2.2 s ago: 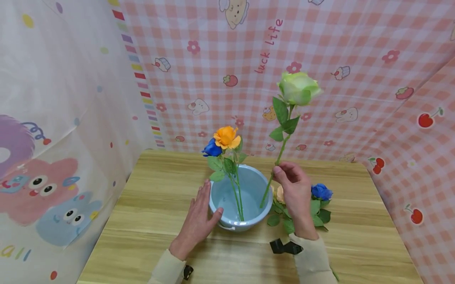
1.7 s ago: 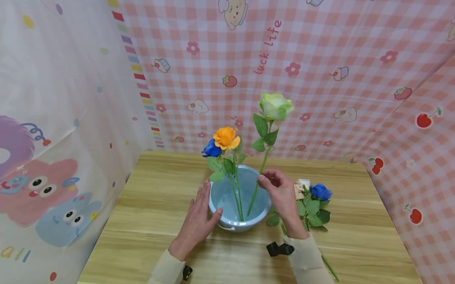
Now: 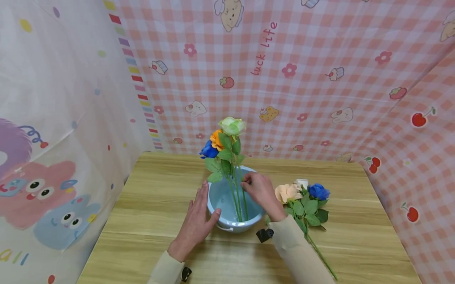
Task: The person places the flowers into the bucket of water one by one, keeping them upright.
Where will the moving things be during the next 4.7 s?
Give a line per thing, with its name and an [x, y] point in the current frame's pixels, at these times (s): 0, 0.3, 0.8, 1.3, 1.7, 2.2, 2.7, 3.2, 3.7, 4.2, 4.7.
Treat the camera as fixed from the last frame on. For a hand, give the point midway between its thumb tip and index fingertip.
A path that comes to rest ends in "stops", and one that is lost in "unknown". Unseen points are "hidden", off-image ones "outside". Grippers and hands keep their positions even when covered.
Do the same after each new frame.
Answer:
right hand: [241, 182] [237, 184] [235, 184] [237, 181] [241, 181] [255, 185] [271, 193] [285, 200] [296, 207] [304, 212] [311, 217]

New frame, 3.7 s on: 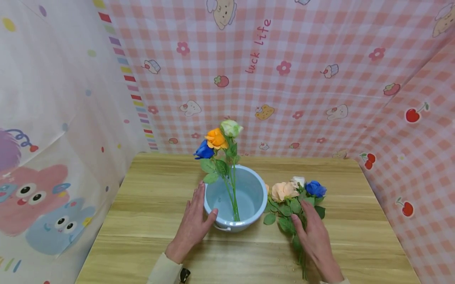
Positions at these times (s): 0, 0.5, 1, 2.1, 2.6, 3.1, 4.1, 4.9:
peach rose: hidden hidden hidden hidden hidden hidden [288, 218] [287, 209]
right hand: [293, 205] [301, 210] [308, 215] [301, 222] [301, 222] [302, 223] [293, 229] [297, 224]

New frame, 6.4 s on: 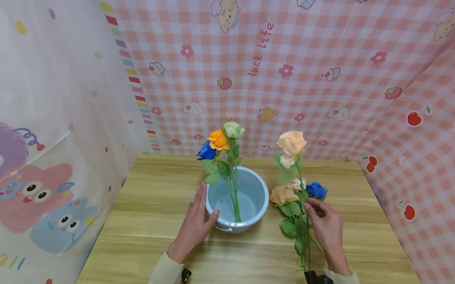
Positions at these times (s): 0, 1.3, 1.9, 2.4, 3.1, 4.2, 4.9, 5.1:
peach rose: [299, 174] [291, 139] [282, 128] [264, 137] [253, 150] [228, 159] [224, 164] [225, 164]
right hand: [302, 199] [286, 172] [275, 162] [259, 167] [249, 177] [233, 183] [232, 188] [231, 188]

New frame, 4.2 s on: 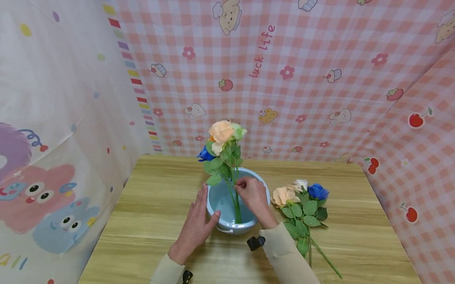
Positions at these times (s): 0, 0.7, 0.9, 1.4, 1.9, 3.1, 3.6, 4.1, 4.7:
right hand: [234, 184] [233, 189] [232, 189] [235, 183] [244, 183] [285, 203] [307, 209] [314, 215] [309, 224]

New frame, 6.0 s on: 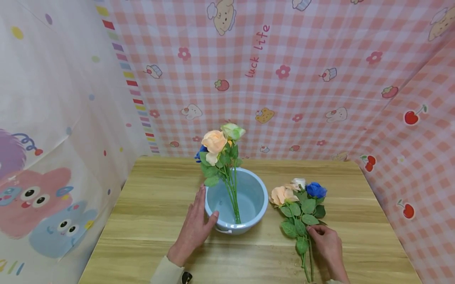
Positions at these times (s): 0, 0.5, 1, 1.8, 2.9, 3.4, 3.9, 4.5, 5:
white rose: [304, 209] [304, 207] [308, 205] [313, 197] [315, 180] [309, 172] [301, 162] [290, 146] [281, 137]
right hand: [304, 224] [307, 223] [310, 221] [312, 215] [310, 202] [303, 196] [294, 187] [283, 174] [273, 167]

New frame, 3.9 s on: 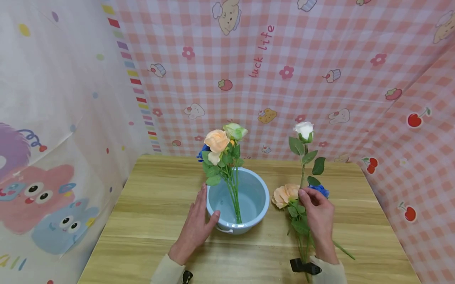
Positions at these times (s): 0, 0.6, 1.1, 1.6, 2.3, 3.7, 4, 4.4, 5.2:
white rose: [304, 163] [293, 146] [283, 137] [269, 140] [250, 153] [232, 160] stops
right hand: [296, 188] [285, 174] [275, 167] [263, 168] [249, 177] [236, 181] [235, 182] [234, 183] [235, 179]

